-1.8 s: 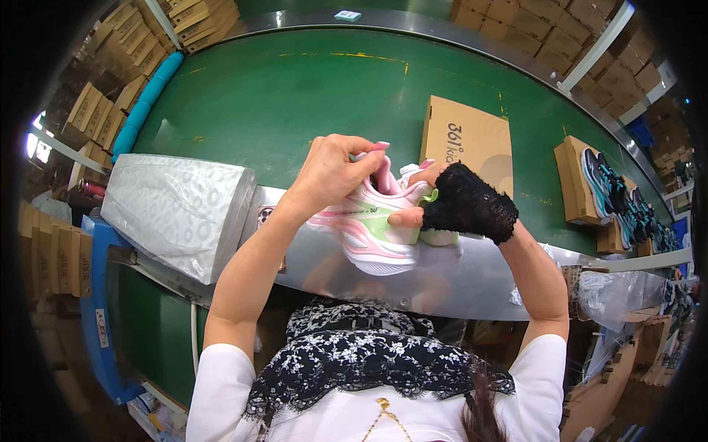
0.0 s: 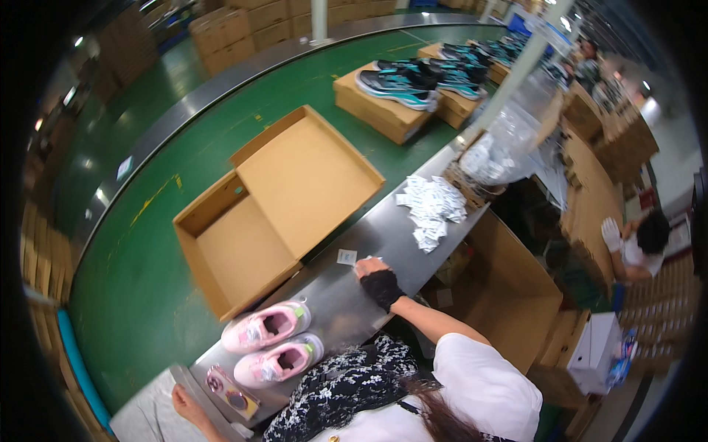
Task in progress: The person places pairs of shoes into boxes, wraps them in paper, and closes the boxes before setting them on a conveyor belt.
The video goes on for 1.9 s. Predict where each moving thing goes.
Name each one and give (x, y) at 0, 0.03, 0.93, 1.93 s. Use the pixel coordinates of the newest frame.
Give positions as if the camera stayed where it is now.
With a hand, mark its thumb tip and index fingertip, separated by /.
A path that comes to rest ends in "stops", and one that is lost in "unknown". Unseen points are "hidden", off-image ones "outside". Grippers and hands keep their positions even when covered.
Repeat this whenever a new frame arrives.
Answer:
white wrapping paper sheet: (153, 418) (158, 422) (145, 412) (241, 244)
small white desiccant packet: (347, 257) (343, 257) (197, 274) hidden
left hand: (180, 387)/(178, 384) (179, 399)/(177, 397) (120, 423)/(124, 421) (179, 331)/(188, 331)
right hand: (357, 267)/(358, 265) (353, 264)/(354, 260) (254, 325)/(237, 307) (423, 142)/(410, 146)

